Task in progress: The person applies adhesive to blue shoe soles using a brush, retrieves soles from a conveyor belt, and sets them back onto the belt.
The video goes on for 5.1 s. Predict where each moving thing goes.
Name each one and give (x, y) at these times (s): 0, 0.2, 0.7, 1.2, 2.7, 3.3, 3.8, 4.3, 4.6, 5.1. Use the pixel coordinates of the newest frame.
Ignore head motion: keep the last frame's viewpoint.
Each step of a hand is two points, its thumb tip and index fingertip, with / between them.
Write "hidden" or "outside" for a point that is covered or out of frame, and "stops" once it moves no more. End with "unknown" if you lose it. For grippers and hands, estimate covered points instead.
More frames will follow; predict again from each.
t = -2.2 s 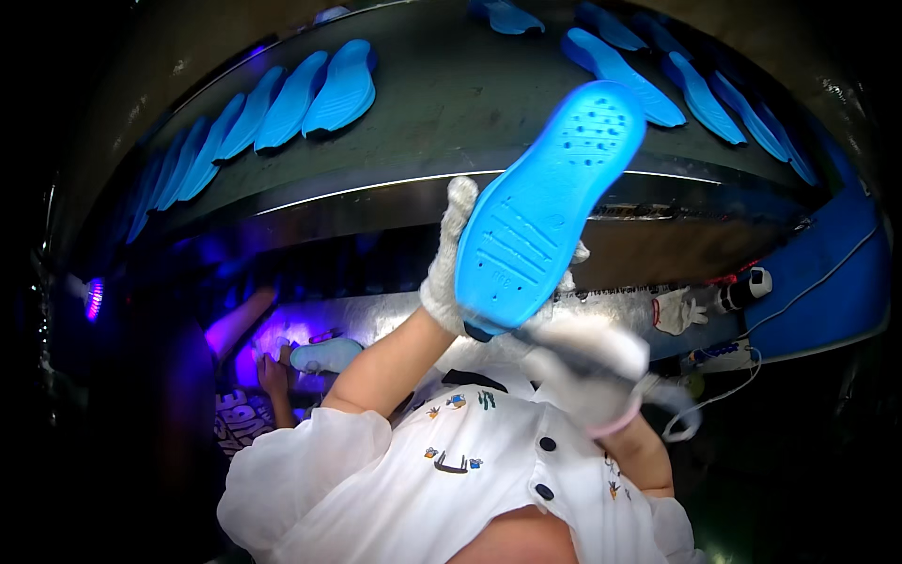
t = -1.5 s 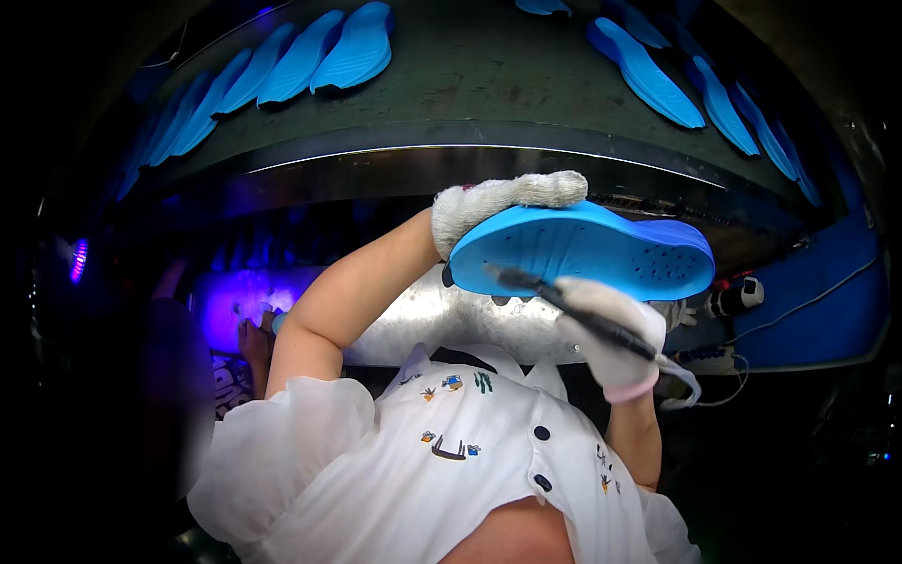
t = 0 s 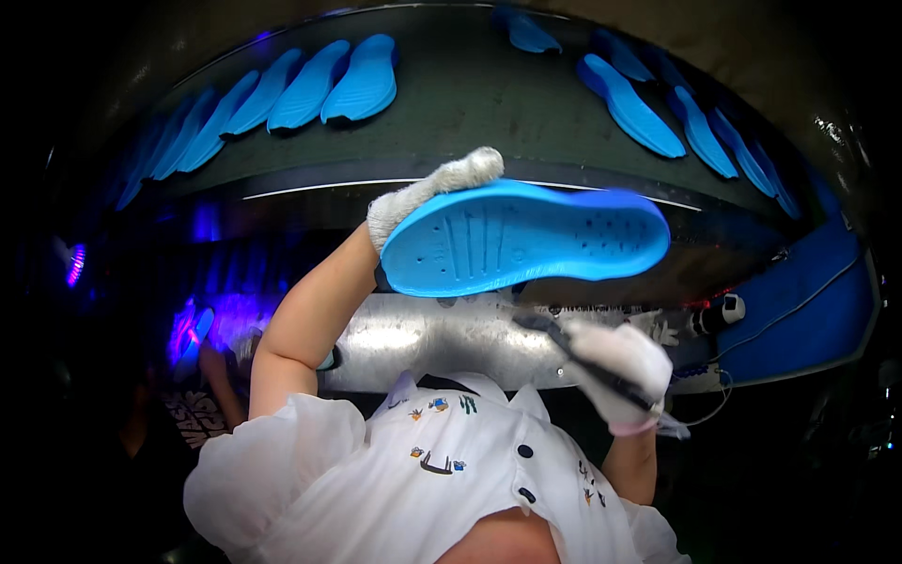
black glue brush with tube: (592, 367) (595, 351) (580, 350) (577, 343) (580, 266) (563, 291) (488, 384) (503, 348) (506, 351) (521, 365)
blue shoe sole: (524, 238) (521, 118) (530, 89) stops
blue shoe sole: (362, 80) (362, 80) (371, 73) (364, 88) (482, 220) (478, 232) (490, 231) (504, 274) (489, 271) (446, 265)
left hand: (454, 148)/(508, 171) (453, 83)/(547, 144) (386, 106)/(364, 100) (342, 148)/(341, 123) (400, 241)/(522, 255) (396, 233)/(513, 243) (422, 188)/(520, 221) (472, 201)/(511, 242) (456, 203)/(503, 229) (417, 185)/(471, 192)
right hand: (566, 363)/(576, 342) (563, 364)/(584, 338) (551, 353)/(567, 334) (555, 352)/(568, 330) (540, 262)/(555, 248) (529, 294)/(543, 273) (471, 369)/(473, 358) (479, 361)/(476, 339) (487, 368)/(481, 349) (511, 366)/(499, 337)

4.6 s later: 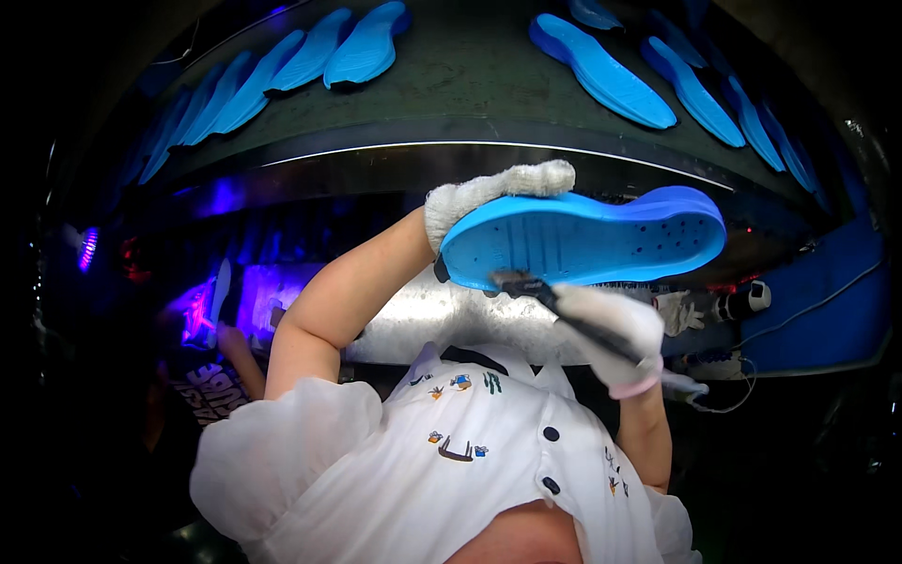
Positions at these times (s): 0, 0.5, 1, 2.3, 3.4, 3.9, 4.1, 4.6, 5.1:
black glue brush with tube: (579, 320) (596, 334) (621, 316) (620, 323) (596, 237) (625, 277) (521, 362) (606, 291) (522, 368)
blue shoe sole: (582, 241) (554, 231) (534, 217) (653, 63) stops
blue shoe sole: (365, 45) (365, 45) (365, 45) (375, 44) (530, 212) (540, 216) (542, 208) (542, 195) (566, 237)
left hand: (531, 173)/(572, 202) (496, 152)/(546, 163) (492, 150)/(537, 182) (335, 88)/(335, 81) (409, 221)/(550, 219) (418, 227)/(547, 222) (426, 225)/(567, 236) (426, 167)/(559, 184) (486, 155)/(543, 188)
right hand: (558, 337)/(557, 317) (584, 335)/(578, 306) (596, 320)/(604, 300) (597, 332)/(612, 307) (568, 233)/(581, 215) (569, 278)/(587, 256) (525, 326)/(523, 303) (555, 316)/(568, 288) (524, 359)/(520, 345)

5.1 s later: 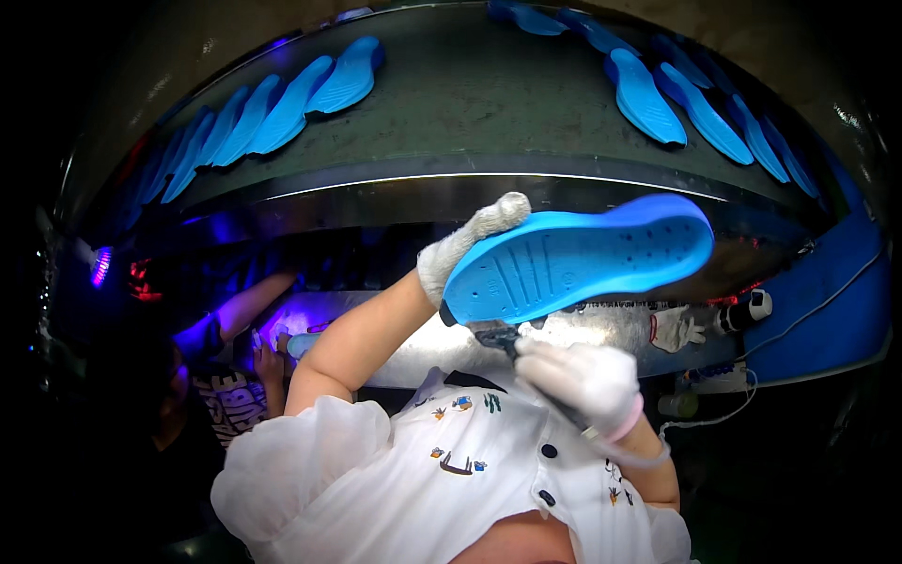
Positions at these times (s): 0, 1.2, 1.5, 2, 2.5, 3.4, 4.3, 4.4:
black glue brush with tube: (540, 375) (580, 373) (556, 349) (592, 347) (629, 318) (611, 281) (630, 323) (561, 361)
blue shoe sole: (575, 259) (546, 266) (570, 256) (565, 72) stops
blue shoe sole: (345, 78) (345, 78) (345, 78) (345, 78) (364, 67) (393, 191) (551, 265) (550, 262)
left hand: (505, 189)/(554, 216) (501, 194)/(533, 188) (519, 179)/(548, 202) (554, 127)/(579, 172) (341, 107)/(334, 102) (334, 200)/(441, 208) (461, 255)/(557, 280) (466, 253)/(565, 280)
right hand: (540, 367)/(537, 354) (571, 363)/(569, 341) (536, 368)/(538, 341) (571, 351)/(585, 331) (616, 320)/(623, 304) (625, 274)/(618, 265) (569, 333)/(586, 316) (550, 348)/(560, 333)

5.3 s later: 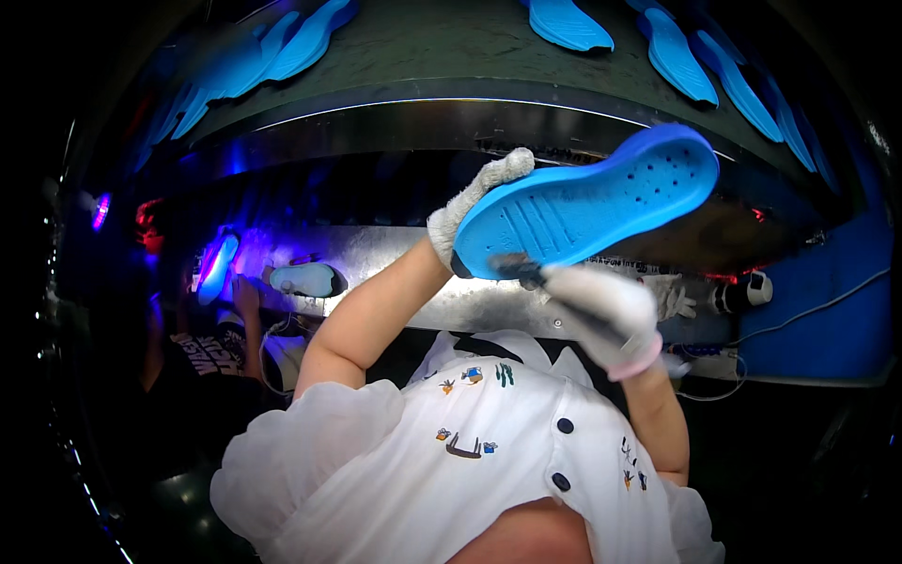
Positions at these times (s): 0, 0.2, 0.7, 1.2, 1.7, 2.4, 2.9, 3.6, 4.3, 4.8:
black glue brush with tube: (571, 300) (597, 302) (566, 353) (549, 328) (546, 302) (626, 241) (633, 223) (569, 230) (583, 229) (498, 346)
blue shoe sole: (584, 206) (595, 234) (561, 251) (501, 220) (429, 119) (597, 13) stops
blue shoe sole: (310, 39) (310, 39) (310, 39) (310, 39) (310, 39) (341, 27) (364, 107) (467, 155) (494, 176) (503, 191)
left hand: (513, 149)/(568, 182) (535, 166)/(562, 189) (530, 181)/(545, 209) (456, 161)/(487, 168) (356, 71)/(458, 88) (316, 71)/(310, 63) (293, 134)/(395, 116) (378, 195)/(504, 172) (382, 198)/(512, 181) (413, 149)/(519, 173)
right hand: (549, 312)/(545, 293) (561, 320)/(557, 304) (556, 338)/(549, 327) (544, 318)/(528, 296) (535, 308)/(532, 285) (617, 241)/(623, 229) (640, 224)/(633, 214) (523, 227)/(534, 198) (525, 254)/(527, 231) (510, 340)/(494, 327)

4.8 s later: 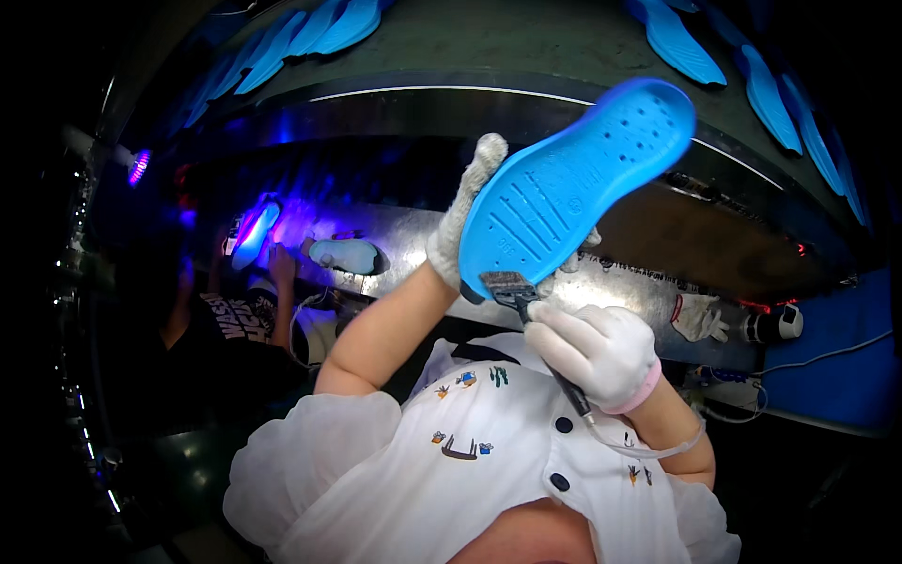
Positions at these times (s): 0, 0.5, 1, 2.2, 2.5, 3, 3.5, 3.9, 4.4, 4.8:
black glue brush with tube: (545, 345) (598, 300) (565, 342) (673, 258) (679, 264) (708, 252) (677, 237) (579, 244) (667, 216) (604, 270)
blue shoe sole: (574, 193) (574, 229) (557, 217) (589, 12) stops
blue shoe sole: (350, 24) (350, 24) (350, 24) (350, 24) (385, 7) (380, 72) (436, 122) (510, 144) (561, 182) (556, 172)
left hand: (486, 139)/(584, 176) (541, 155)/(569, 183) (536, 140)/(557, 134) (558, 64)/(586, 105) (378, 36)/(374, 18) (365, 132)/(351, 112) (380, 130)/(493, 133) (434, 160)/(546, 153) (468, 189)/(577, 184) (469, 166)/(581, 173)
right hand: (557, 340)/(545, 326) (553, 319)/(541, 299) (569, 332)/(554, 304) (652, 269)/(658, 246) (666, 270)/(677, 253) (707, 252)/(707, 241) (687, 233)/(677, 220) (562, 213)/(576, 197) (606, 230)/(617, 204) (582, 282)/(585, 259)

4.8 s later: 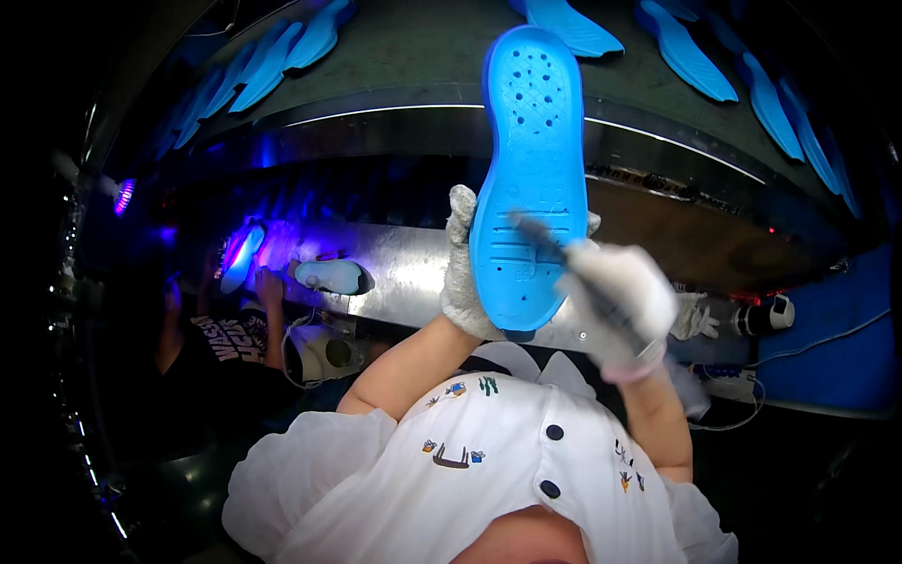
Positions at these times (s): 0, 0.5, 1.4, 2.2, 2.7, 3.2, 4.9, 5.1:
black glue brush with tube: (581, 282) (582, 300) (571, 294) (565, 320) (613, 287) (658, 262) (644, 236) (554, 310)
blue shoe sole: (530, 183) (541, 192) (552, 217) (548, 196) (597, 33) stops
blue shoe sole: (318, 35) (318, 35) (318, 35) (318, 35) (318, 35) (351, 38) (548, 197) (554, 183)
left hand: (441, 184)/(555, 183) (456, 151)/(561, 180) (479, 148)/(526, 163) (442, 125)/(501, 128) (432, 12)/(426, 2) (341, 84)/(331, 79) (445, 215)/(542, 208) (458, 208)/(566, 215)
right hand: (559, 295)/(559, 272) (522, 321)/(524, 299) (542, 317)/(533, 294) (536, 334)/(531, 306) (594, 300)/(604, 276) (650, 262)/(656, 250) (595, 245)/(609, 227) (545, 284)/(550, 270)

